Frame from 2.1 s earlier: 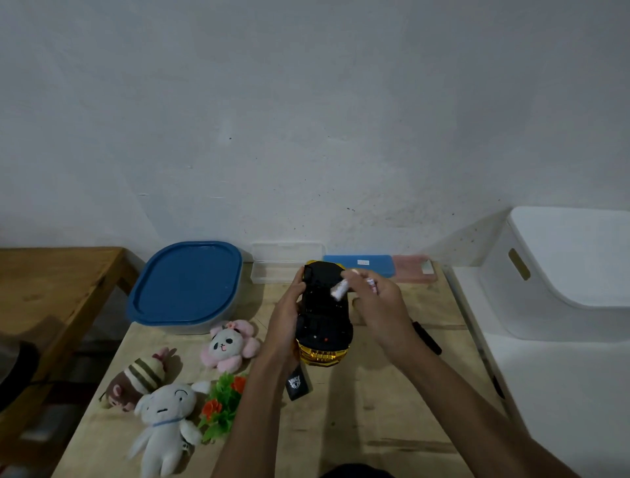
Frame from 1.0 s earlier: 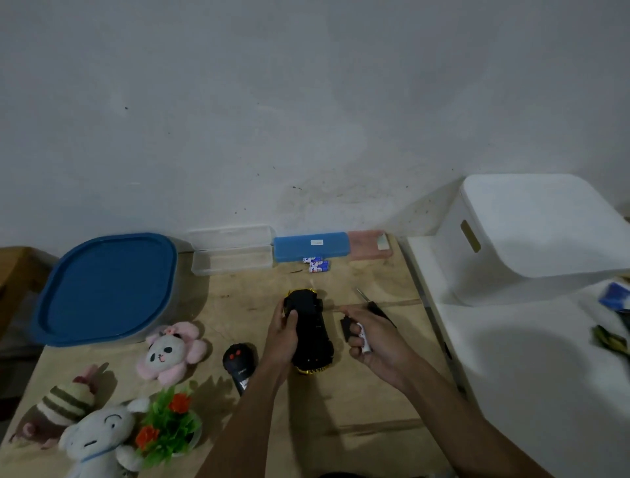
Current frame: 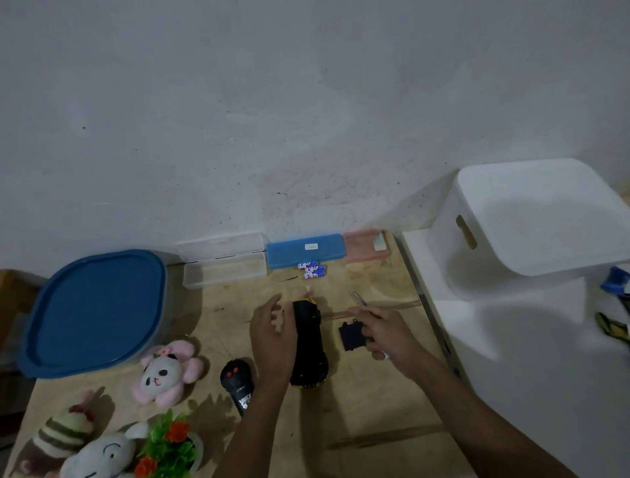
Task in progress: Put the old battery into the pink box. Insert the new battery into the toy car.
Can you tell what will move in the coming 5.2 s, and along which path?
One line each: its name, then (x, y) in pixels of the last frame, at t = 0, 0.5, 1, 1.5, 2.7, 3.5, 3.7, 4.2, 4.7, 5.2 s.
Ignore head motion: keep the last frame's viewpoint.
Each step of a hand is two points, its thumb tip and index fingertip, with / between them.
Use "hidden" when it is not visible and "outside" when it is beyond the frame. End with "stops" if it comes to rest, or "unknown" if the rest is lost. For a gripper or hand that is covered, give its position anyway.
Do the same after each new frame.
bunch of white old batteries: (386, 354) hidden hidden hidden (363, 240) stops
blue and white new battery: (314, 275) (314, 275) (314, 275) (314, 275) (314, 275) (314, 275) (314, 275) (314, 275) (326, 276) (314, 315)
left hand: (288, 304)/(283, 295) (352, 269)/(352, 266) (350, 259)/(347, 253) (356, 258)/(347, 254) (349, 259)/(357, 261) (353, 255)/(355, 259) (354, 253)/(353, 257) (304, 311)/(288, 324) (290, 315)/(287, 314) (299, 314)/(302, 304)
right hand: (354, 312)/(346, 313) (373, 254)/(374, 238) (368, 251)/(372, 246) (366, 226)/(368, 217) (384, 236)/(382, 225) (371, 251)/(369, 239) (375, 245)/(374, 235) (315, 275)/(311, 269) (327, 271)/(320, 258) (312, 317)/(316, 303)

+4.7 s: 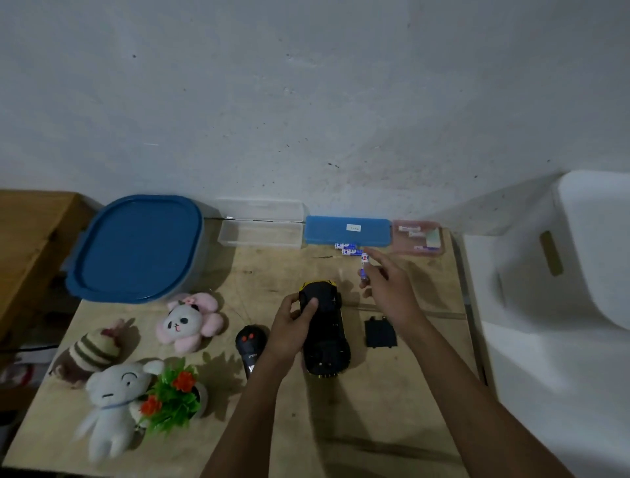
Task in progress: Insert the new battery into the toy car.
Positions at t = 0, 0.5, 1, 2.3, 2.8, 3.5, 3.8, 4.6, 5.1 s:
yellow toy car with black underside: (324, 329) (336, 334) (342, 331) (313, 293) (309, 311) (294, 313) (302, 318) (292, 269) (289, 262)
blue and white new battery: (363, 267) (341, 308) (342, 312) (310, 282) (313, 293) (310, 297) (313, 295) (295, 264) (293, 259)
blue and white new battery: (352, 252) (352, 252) (352, 252) (360, 254) (320, 295) (309, 314) (314, 308) (300, 273) (297, 267)
left hand: (315, 298)/(313, 296) (324, 300)/(330, 290) (328, 299)/(328, 285) (295, 271)/(291, 261) (303, 282)/(311, 276) (293, 291)/(300, 283) (296, 287)/(304, 277) (282, 256)/(289, 251) (280, 252)/(287, 246)
right hand: (366, 262)/(361, 246) (338, 309)/(346, 296) (349, 310)/(353, 308) (362, 243)/(355, 243) (323, 302)/(320, 283) (298, 324)/(301, 305) (295, 317)/(314, 297) (345, 256)/(342, 244) (350, 276)/(341, 247)

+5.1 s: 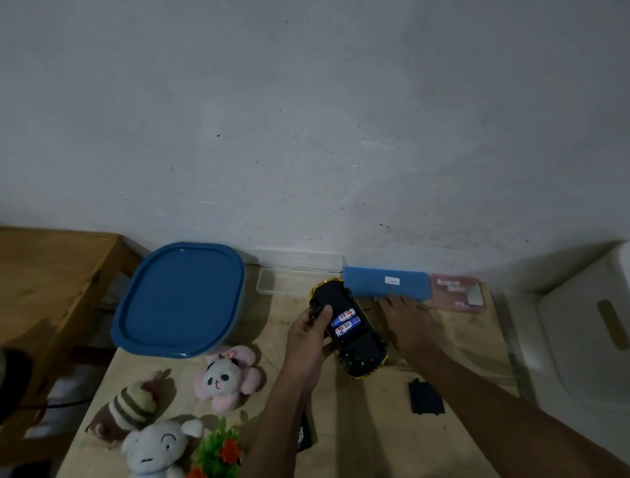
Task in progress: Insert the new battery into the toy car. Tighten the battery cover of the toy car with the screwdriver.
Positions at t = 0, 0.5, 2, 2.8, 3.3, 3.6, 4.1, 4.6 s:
yellow toy car with black underside: (348, 327) (344, 336) (361, 367) (371, 384) (357, 386) (368, 388) (373, 392) (375, 397)
blue and white new battery: (343, 317) (339, 326) (360, 357) (368, 370) (354, 371) (353, 373) hidden hidden
blue and white new battery: (348, 326) (343, 335) (365, 368) (370, 382) (356, 383) (355, 386) hidden hidden
blue and white new battery: (383, 304) (382, 308) (369, 377) (372, 390) (358, 391) (358, 395) hidden hidden
black battery cover: (426, 397) (426, 397) hidden (424, 396) (422, 378) (386, 384) (377, 393) (379, 395)
left hand: (330, 310)/(335, 303) (325, 318)/(331, 311) (344, 349)/(351, 341) (353, 357)/(361, 348) (341, 358)/(348, 352) (354, 352)/(364, 349) (359, 355)/(369, 349) (362, 356)/(374, 356)
right hand: (392, 331)/(382, 299) (391, 331)/(387, 314) (379, 379)/(382, 368) (422, 402)/(445, 375) (436, 382)/(431, 371) (399, 388)/(400, 365) (390, 394)/(392, 365) (394, 393)/(393, 373)

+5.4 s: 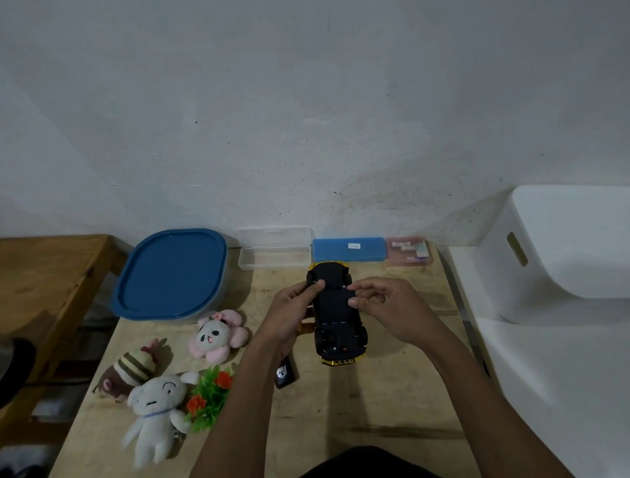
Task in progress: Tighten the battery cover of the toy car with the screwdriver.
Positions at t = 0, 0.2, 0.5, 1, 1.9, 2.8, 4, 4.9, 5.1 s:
yellow toy car with black underside: (336, 312) (334, 314) (335, 313) (343, 310) (338, 305) (324, 293) stops
black battery cover: (336, 306) (333, 308) (334, 307) (343, 306) (339, 301) (326, 291) (330, 292) stops
black-handled screwdriver: (409, 317) (409, 317) (409, 317) (409, 317) (407, 315) (364, 290) (362, 281) stops
left hand: (325, 281)/(334, 282) (324, 280)/(332, 282) (322, 281)/(331, 283) (330, 298)/(335, 278) (329, 292)/(326, 277) (317, 283)/(311, 266) (321, 286)/(314, 259) (324, 286)/(319, 261) (326, 286)/(320, 260)
right hand: (350, 301)/(346, 288) (344, 302)/(342, 289) (343, 302)/(349, 288) (347, 293)/(344, 293) (407, 320)/(408, 321) (355, 289)/(355, 288) (357, 276)/(368, 288) (361, 286)/(370, 285) (365, 266)/(378, 286)

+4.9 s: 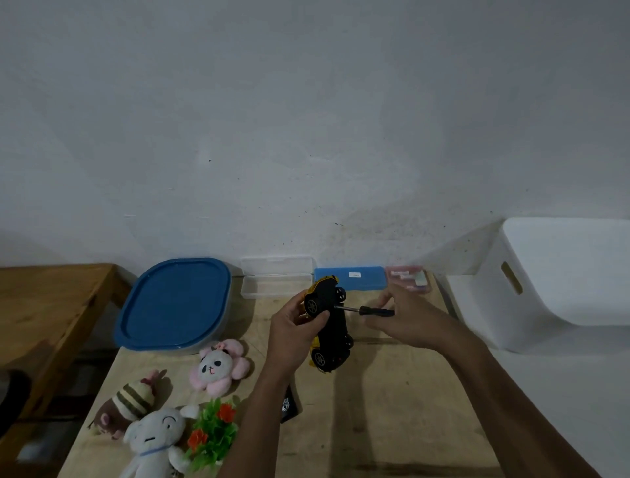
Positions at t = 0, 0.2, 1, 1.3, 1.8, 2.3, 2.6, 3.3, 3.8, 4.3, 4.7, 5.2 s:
right hand: (364, 313)/(373, 313) (367, 294)/(381, 314) (365, 297)/(375, 320) (365, 304)/(375, 318) (365, 302)/(375, 318) (359, 316)/(372, 312) (351, 311)/(369, 311) (359, 305)/(368, 326) (358, 309)/(362, 326) (354, 327)/(370, 321) (359, 324)/(373, 320) (360, 312)/(369, 319)

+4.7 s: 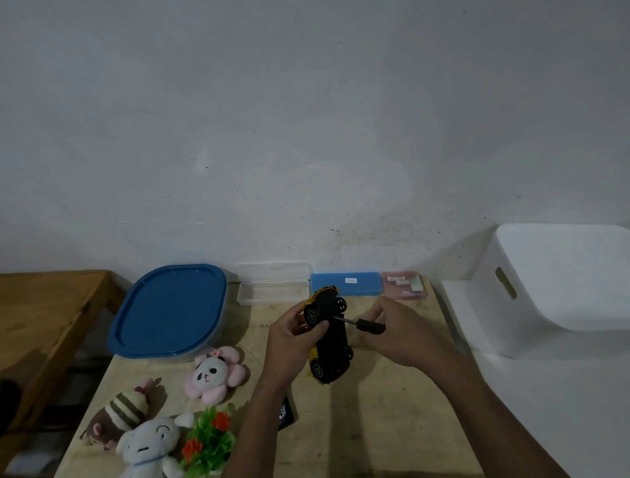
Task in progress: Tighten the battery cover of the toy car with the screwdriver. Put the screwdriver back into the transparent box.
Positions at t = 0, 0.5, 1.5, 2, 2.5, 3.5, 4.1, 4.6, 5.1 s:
yellow toy car with black underside: (329, 334) (326, 333) (328, 334) (327, 332) (344, 345) (337, 372) stops
black-handled screwdriver: (362, 324) (362, 318) (357, 331) (344, 322) (362, 331) (371, 303) (276, 292) (264, 291) hidden
left hand: (326, 324)/(322, 299) (323, 324)/(318, 298) (327, 328)/(325, 300) (324, 311)/(318, 301) (336, 325)/(321, 308) (322, 307)/(297, 313) (249, 303)/(254, 303) (249, 301)/(246, 298) (251, 292)/(242, 294)
right hand: (355, 330)/(368, 325) (356, 318)/(365, 325) (356, 322)/(362, 347) (311, 366)/(330, 334) (346, 340)/(342, 346) (366, 305)/(363, 319) (281, 294)/(279, 292) (276, 282)/(274, 264) (276, 295)/(277, 286)

